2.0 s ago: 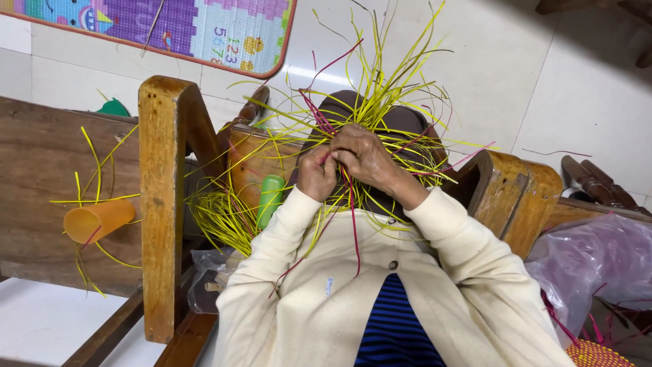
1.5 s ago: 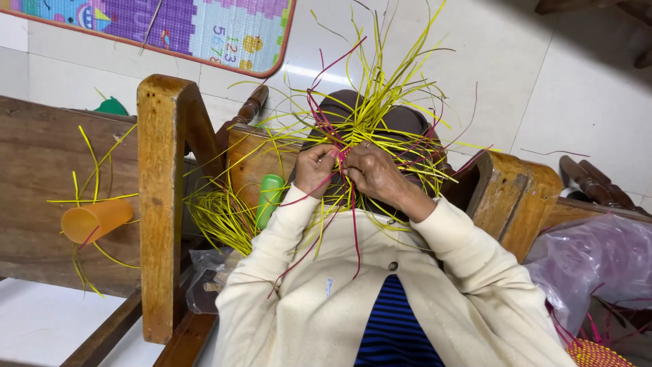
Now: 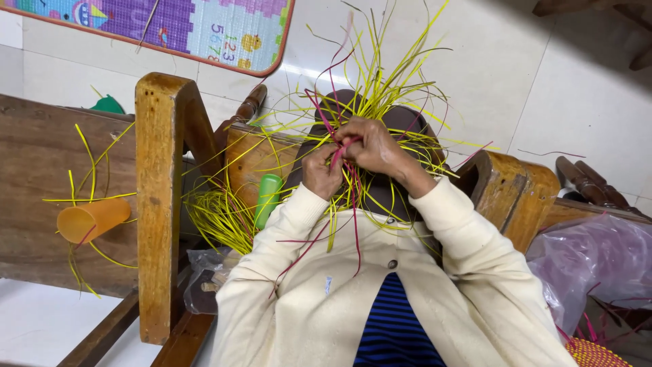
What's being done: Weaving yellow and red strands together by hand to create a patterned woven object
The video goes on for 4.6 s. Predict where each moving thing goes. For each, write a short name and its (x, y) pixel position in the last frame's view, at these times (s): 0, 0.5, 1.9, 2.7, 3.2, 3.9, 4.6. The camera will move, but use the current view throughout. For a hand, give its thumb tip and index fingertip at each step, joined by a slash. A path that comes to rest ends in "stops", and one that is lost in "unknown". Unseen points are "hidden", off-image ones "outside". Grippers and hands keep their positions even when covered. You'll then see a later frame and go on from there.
right hand: (341, 150)/(338, 143) (355, 180)/(352, 185) (350, 156)/(354, 162) (356, 151)/(361, 155) (353, 131)/(353, 132) (361, 150)/(368, 154) (470, 121)/(410, 117)

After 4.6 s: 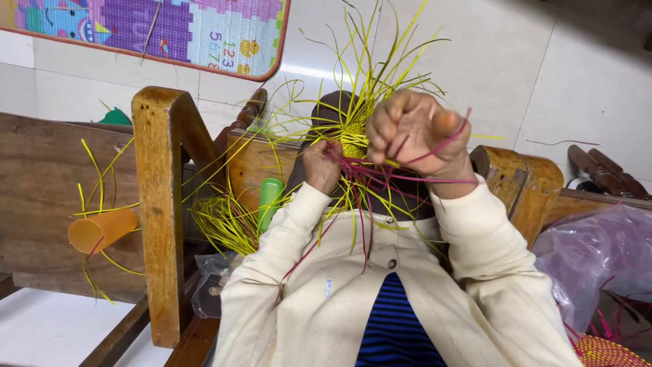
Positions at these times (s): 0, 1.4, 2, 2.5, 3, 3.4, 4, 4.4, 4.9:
left hand: (339, 144)/(342, 149) (344, 148)/(345, 140) (334, 126)/(332, 130) (317, 166)/(309, 175) (335, 162)/(335, 145) (327, 153)/(334, 156) (330, 154)/(336, 156) (332, 153)/(339, 154) (339, 153)/(340, 151)
right hand: (452, 120)/(393, 118) (346, 149)/(345, 147) (323, 260)/(319, 251) (352, 140)/(350, 136) (350, 148)/(340, 143) (354, 152)/(341, 141) (332, 151)/(340, 155) (335, 158)/(342, 157) (343, 117)/(344, 118)

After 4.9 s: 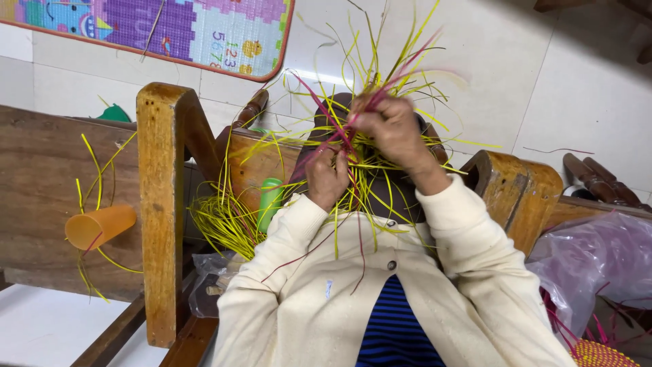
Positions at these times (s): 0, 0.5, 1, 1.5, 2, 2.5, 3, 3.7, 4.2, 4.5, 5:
left hand: (343, 153)/(343, 152) (337, 152)/(341, 153) (341, 149)/(339, 151) (338, 149)/(346, 146) (339, 148)/(346, 149) (343, 144)/(350, 147) (341, 146)/(346, 149) (344, 145)/(350, 147) (352, 138)/(351, 151) (354, 143)/(355, 149) (348, 145)/(354, 147)
right hand: (349, 117)/(350, 118) (338, 153)/(342, 153) (336, 138)/(342, 140) (346, 148)/(352, 146) (355, 142)/(353, 143) (346, 153)/(348, 147) (344, 133)/(342, 134) (352, 151)/(354, 158) (364, 162)/(364, 169) (364, 144)/(368, 140) (361, 140)/(371, 143)

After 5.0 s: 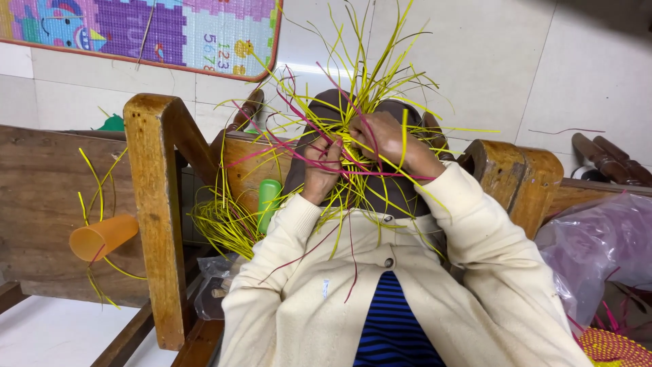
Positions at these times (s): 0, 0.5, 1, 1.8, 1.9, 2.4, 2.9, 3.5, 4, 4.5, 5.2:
left hand: (339, 144)/(346, 145) (339, 140)/(346, 142) (346, 142)/(349, 147) (350, 142)/(341, 145) (341, 139)/(339, 141) (341, 139)/(336, 136) (345, 141)/(343, 141) (343, 142)/(343, 142) (344, 141)/(344, 136) (344, 130)/(333, 131) (332, 139)/(334, 143)
right hand: (351, 138)/(362, 140) (352, 130)/(363, 136) (349, 129)/(363, 141) (354, 175)/(337, 196) (365, 199)/(360, 221) (357, 102)/(372, 73) (346, 137)/(337, 110) (347, 132)/(344, 133) (346, 140)/(339, 130) (315, 246)/(322, 237) (357, 152)/(361, 157)

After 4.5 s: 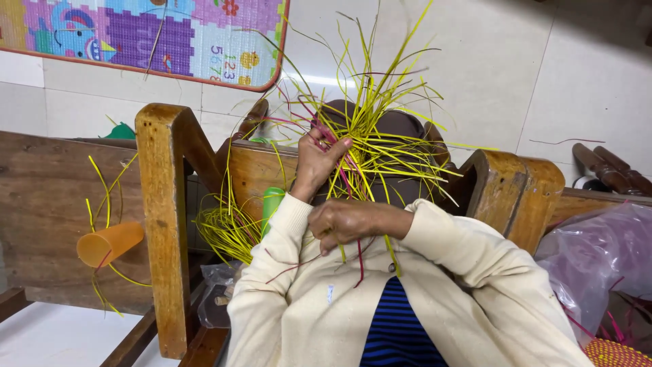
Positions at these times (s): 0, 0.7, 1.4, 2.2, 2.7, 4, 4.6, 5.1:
left hand: (349, 139)/(337, 140) (337, 147)/(339, 152) (334, 152)/(336, 160) (333, 150)/(339, 155) (337, 150)/(339, 155) (330, 147)/(335, 150) (331, 146)/(336, 154) (337, 152)/(341, 148)
right hand: (320, 252)/(327, 243) (362, 161)/(365, 166) (341, 137)/(341, 141) (349, 152)/(350, 151) (345, 134)/(346, 135) (348, 143)/(345, 150) (356, 151)/(359, 152) (345, 140)/(341, 143)

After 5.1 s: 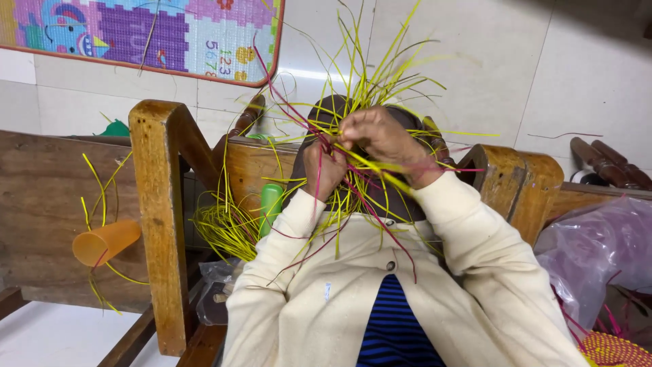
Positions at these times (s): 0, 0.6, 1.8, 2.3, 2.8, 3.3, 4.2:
left hand: (336, 147)/(339, 143) (329, 132)/(329, 136) (322, 155)/(325, 158) (323, 153)/(326, 159) (323, 154)/(326, 155) (316, 152)/(321, 146) (322, 155)/(327, 156)
right hand: (344, 135)/(339, 138) (350, 164)/(341, 173) (335, 147)/(329, 135) (336, 141)/(317, 118) (342, 128)/(336, 102) (333, 150)/(318, 136) (320, 153)/(314, 147)

